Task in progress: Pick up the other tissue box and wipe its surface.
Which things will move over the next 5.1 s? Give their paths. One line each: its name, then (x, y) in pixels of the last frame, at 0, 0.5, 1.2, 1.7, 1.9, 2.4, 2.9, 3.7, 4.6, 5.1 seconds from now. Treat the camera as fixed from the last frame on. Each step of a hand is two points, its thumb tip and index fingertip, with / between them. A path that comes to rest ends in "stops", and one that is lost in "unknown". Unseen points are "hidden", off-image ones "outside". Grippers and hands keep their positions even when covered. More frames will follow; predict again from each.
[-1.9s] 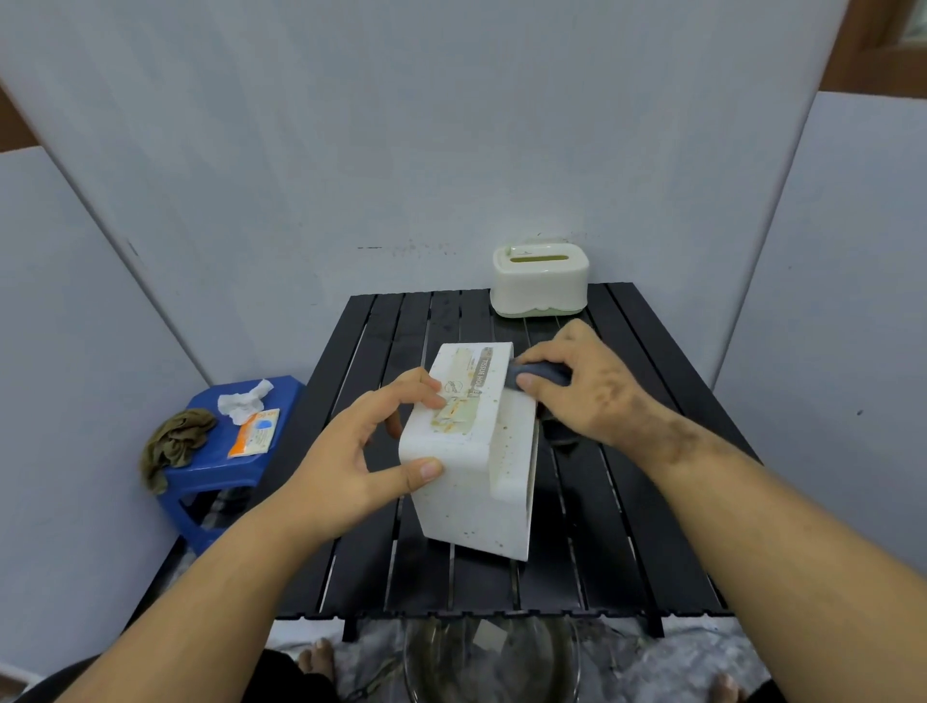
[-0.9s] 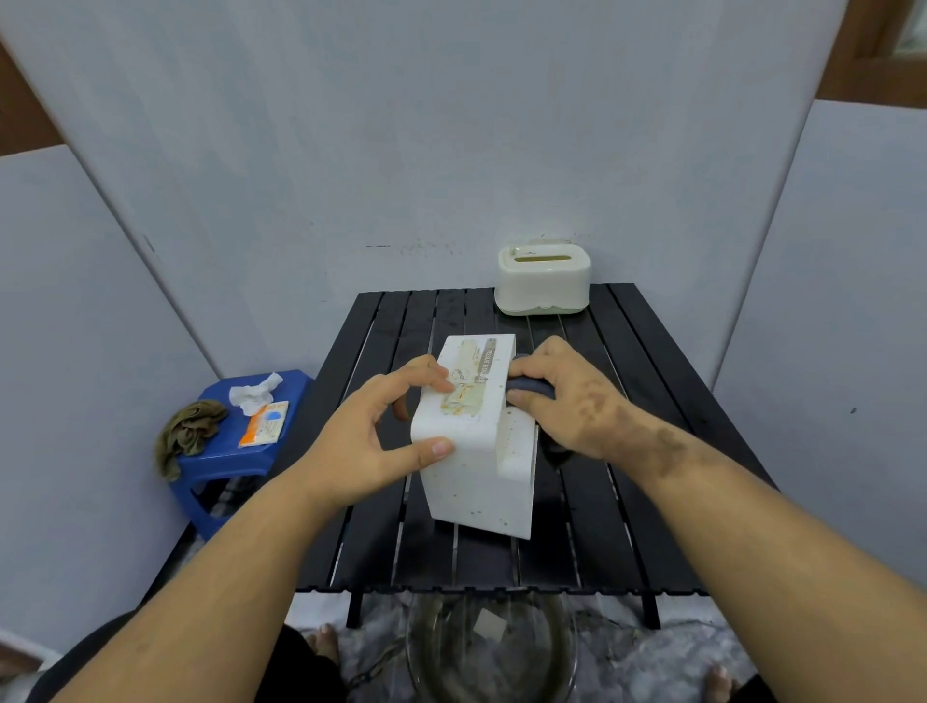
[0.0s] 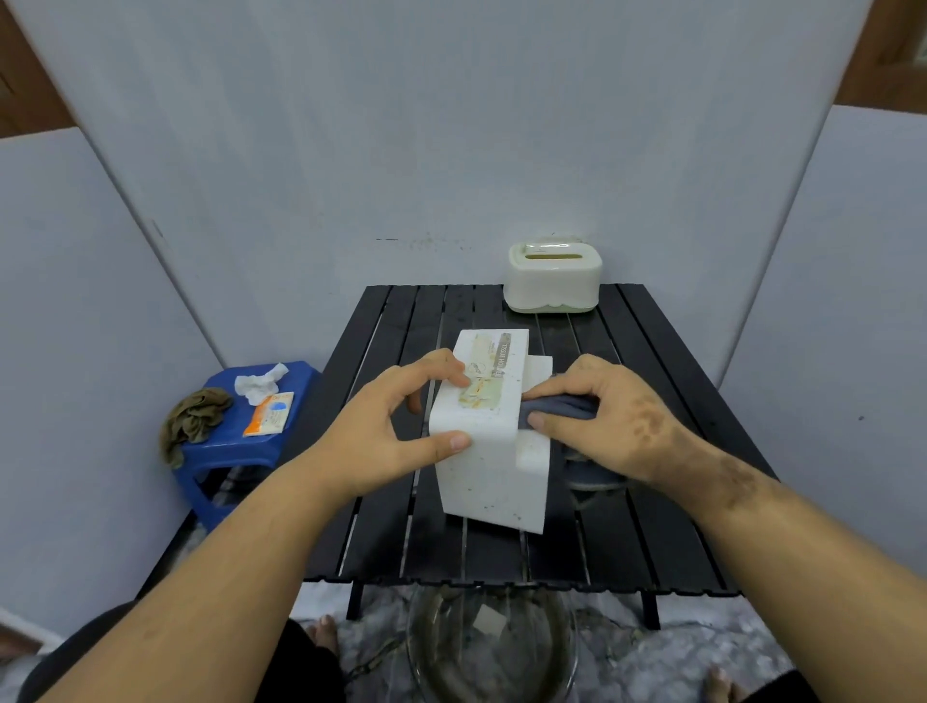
blue-gray cleaning cloth: (559, 409) (554, 411) (552, 420) (552, 414) (561, 429) (556, 426) (568, 425) (597, 453) (567, 469) (576, 376)
right hand: (527, 418)/(518, 393) (509, 430)/(501, 408) (508, 433)/(502, 406) (508, 436)/(496, 416) (530, 445)/(512, 421) (519, 441)/(506, 416) (545, 434)/(528, 411) (575, 473)/(548, 440) (530, 448)/(528, 425) (556, 364)/(559, 354)

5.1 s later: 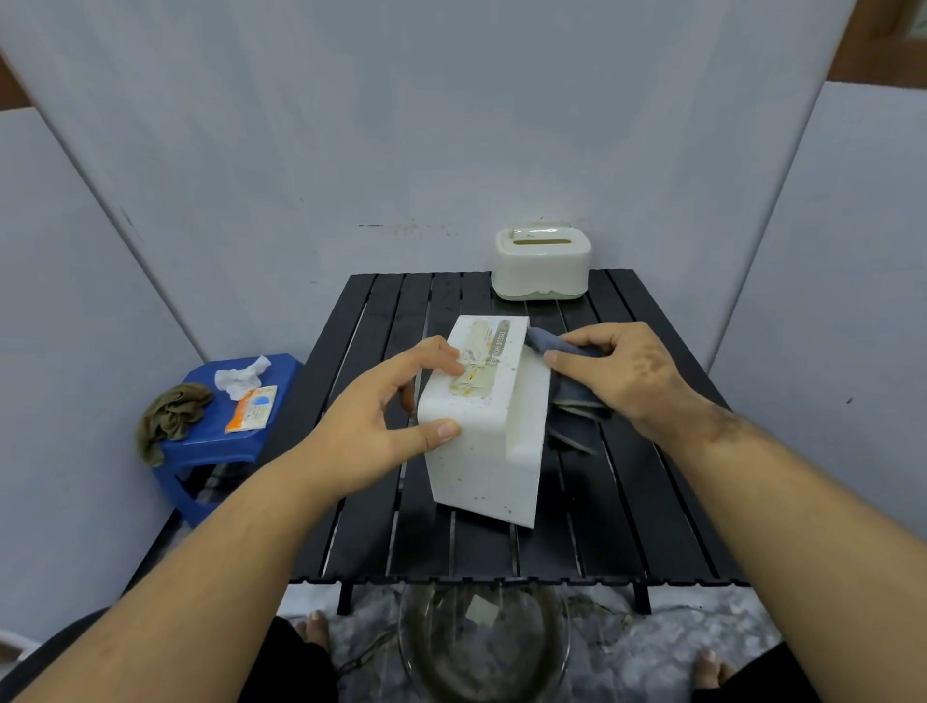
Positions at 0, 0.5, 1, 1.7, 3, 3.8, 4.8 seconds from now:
white stepped tissue box with sticker: (485, 417) (485, 421) (480, 417) (475, 417) (492, 418) (497, 426) (503, 424)
blue-gray cleaning cloth: (565, 365) (524, 345) (507, 358) (496, 366) (505, 327) (488, 345) (511, 336)
left hand: (454, 427)/(460, 373) (458, 427)/(432, 356) (524, 444)/(443, 397) (505, 448)/(440, 387) (520, 447)/(455, 384) (520, 457)/(454, 391) (525, 459)/(457, 394)
right hand: (544, 354)/(547, 344) (510, 338)/(503, 332) (502, 362)/(488, 343) (507, 365)/(480, 364) (488, 332)/(481, 330) (470, 349)/(463, 352) (509, 338)/(492, 335)

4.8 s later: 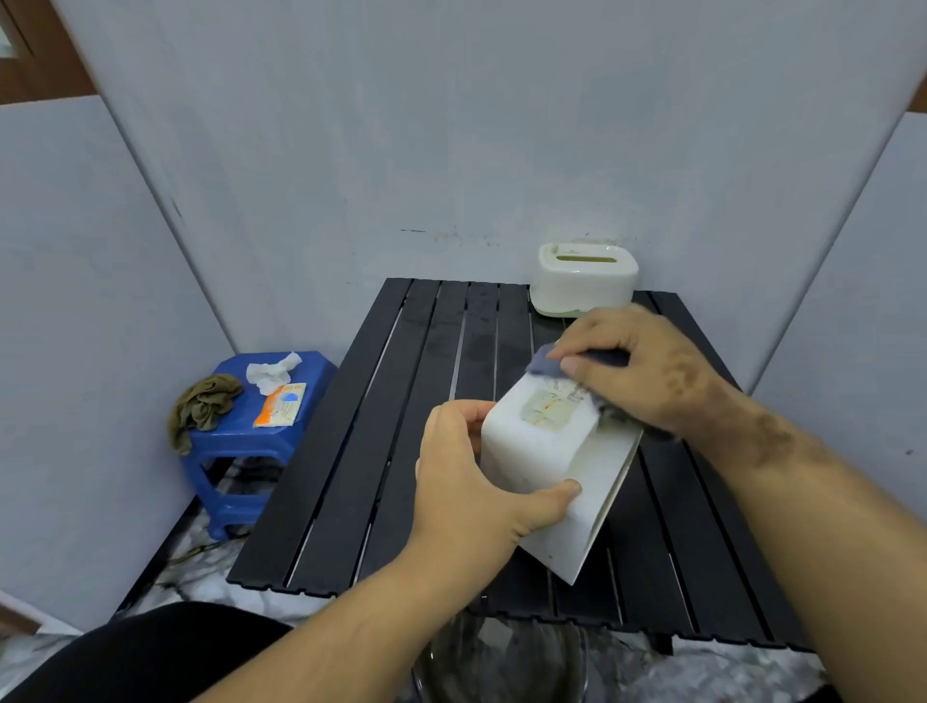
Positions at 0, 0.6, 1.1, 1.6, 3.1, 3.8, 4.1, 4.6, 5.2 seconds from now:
white stepped tissue box with sticker: (559, 457) (555, 458) (555, 462) (549, 465) (568, 463) (565, 466) (562, 471) (571, 465) (633, 496)
blue-gray cleaning cloth: (568, 361) (543, 376) (534, 376) (579, 438) (566, 367) (573, 373) (539, 390) (618, 365) (730, 485)
left hand: (582, 497)/(510, 420) (584, 498)/(510, 421) (583, 503)/(513, 422) (575, 499)/(507, 421) (585, 507)/(515, 425) (591, 505)/(515, 428) (587, 506)/(514, 427) (589, 506)/(511, 425) (532, 516)/(549, 410)
right hand: (565, 363)/(548, 359) (555, 372)/(529, 368) (540, 364)/(513, 363) (589, 431)/(556, 438) (572, 357)/(541, 353) (586, 366)/(549, 360) (555, 385)/(514, 376) (624, 378)/(597, 355) (711, 489)/(692, 458)

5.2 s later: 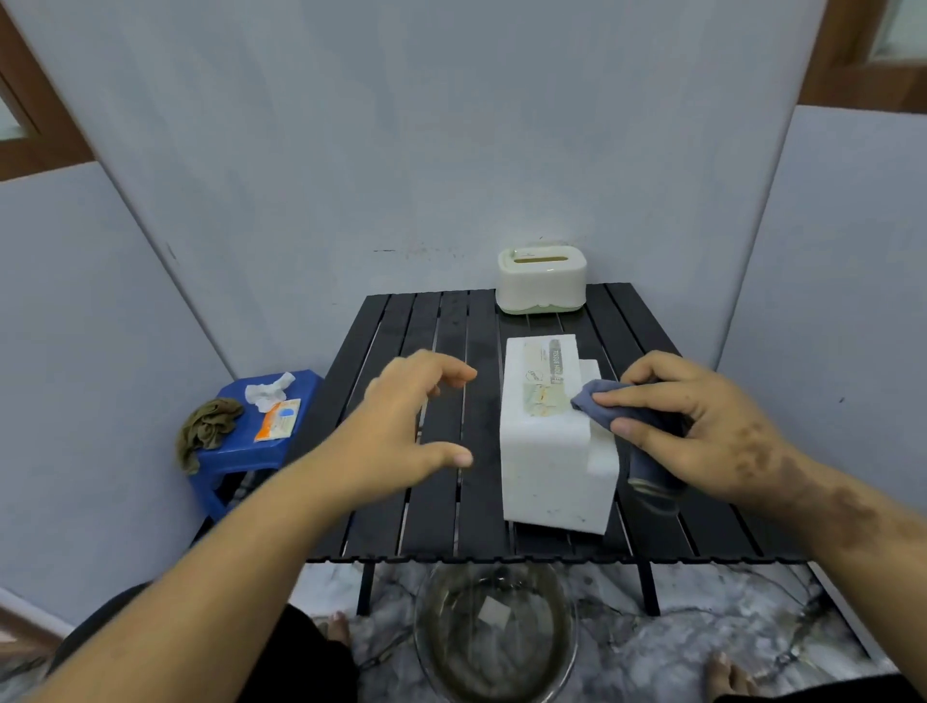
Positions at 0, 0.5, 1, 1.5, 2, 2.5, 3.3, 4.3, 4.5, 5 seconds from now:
white stepped tissue box with sticker: (555, 438) (563, 453) (555, 381) (510, 398) (509, 378) (506, 376) (495, 380) (502, 373) (492, 386) (498, 380)
blue-gray cleaning cloth: (626, 417) (671, 454) (673, 387) (508, 371) (542, 349) (522, 332) (489, 329) (523, 313) (472, 344) (498, 341)
left hand: (474, 462)/(479, 375) (503, 440)/(601, 430) (484, 411)/(514, 331) (503, 422)/(475, 368) (515, 420)/(475, 367) (522, 419)/(476, 371) (517, 429)/(471, 372) (512, 429)/(469, 376) (511, 435)/(469, 379) (507, 428)/(466, 375)
right hand: (614, 424)/(595, 401) (643, 463)/(629, 438) (652, 386)/(642, 364) (541, 381)/(506, 384) (554, 346)/(533, 358) (531, 330)/(506, 334) (500, 340)/(474, 339) (532, 316)/(507, 313) (495, 346)/(460, 349) (519, 343)/(485, 345)

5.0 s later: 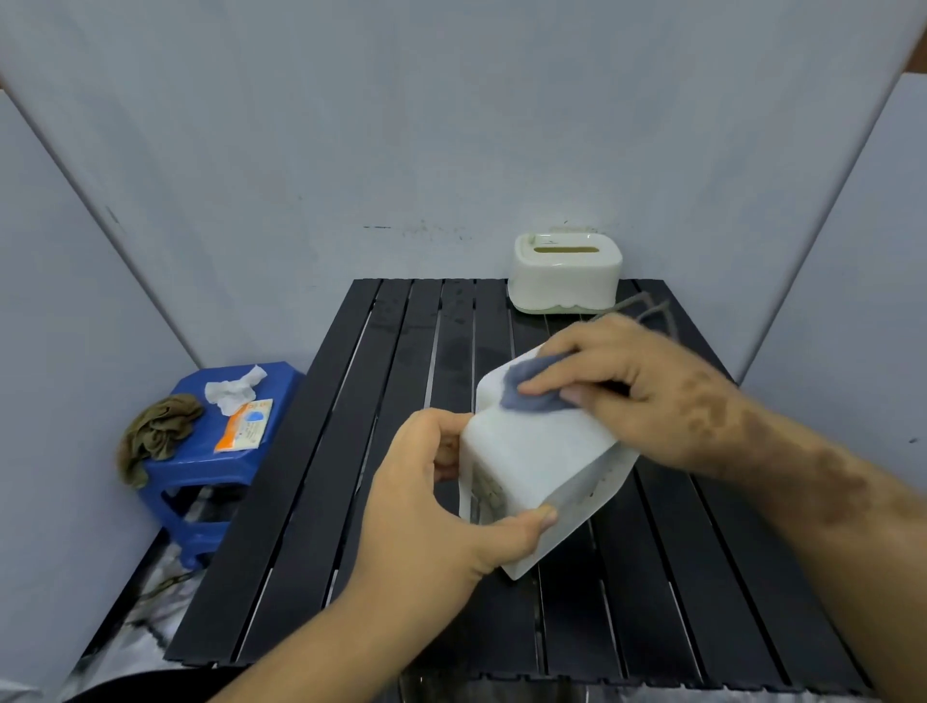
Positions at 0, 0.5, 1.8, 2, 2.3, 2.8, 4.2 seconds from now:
white stepped tissue box with sticker: (543, 449) (553, 447) (557, 447) (549, 460) (544, 460) (547, 481) (575, 465)
blue-gray cleaning cloth: (540, 384) (602, 371) (580, 356) (509, 382) (489, 375) (489, 448) (751, 458)
left hand: (557, 529)/(498, 441) (545, 514)/(490, 434) (554, 515)/(494, 434) (550, 519)/(494, 438) (545, 525)/(491, 438) (536, 521)/(491, 438) (680, 438)/(608, 362)
right hand: (569, 388)/(521, 390) (619, 375)/(585, 383) (610, 365)/(563, 359) (546, 391)/(493, 388) (523, 366)/(470, 354) (516, 444)/(470, 460) (722, 444)/(706, 421)

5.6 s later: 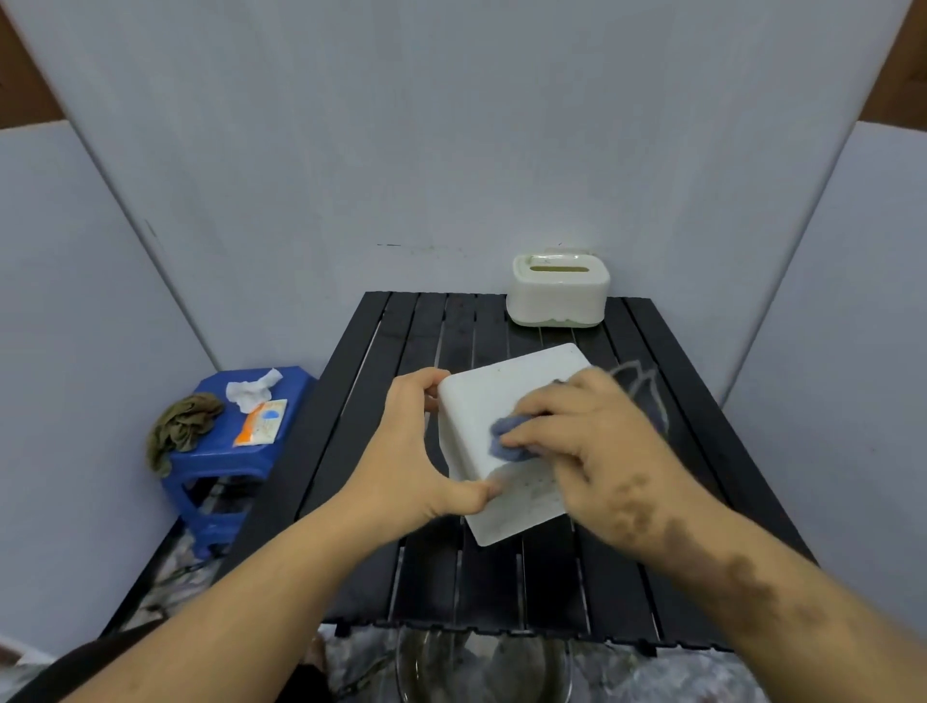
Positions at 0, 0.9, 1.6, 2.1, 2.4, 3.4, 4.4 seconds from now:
white stepped tissue box with sticker: (514, 435) (506, 451) (513, 450) (508, 460) (505, 453) (555, 446) (528, 452)
blue-gray cleaning cloth: (514, 436) (472, 393) (489, 371) (476, 424) (495, 441) (682, 432) (686, 453)
left hand: (497, 493)/(453, 378) (504, 497)/(460, 394) (511, 504)/(462, 392) (501, 509)/(456, 396) (501, 503)/(458, 394) (595, 470)/(536, 380) (467, 500)/(453, 374)
right hand: (544, 437)/(502, 450) (485, 398)/(464, 403) (498, 386)/(478, 388) (497, 431)/(475, 441) (510, 437)/(480, 453) (653, 422)/(644, 411) (666, 442)/(651, 425)

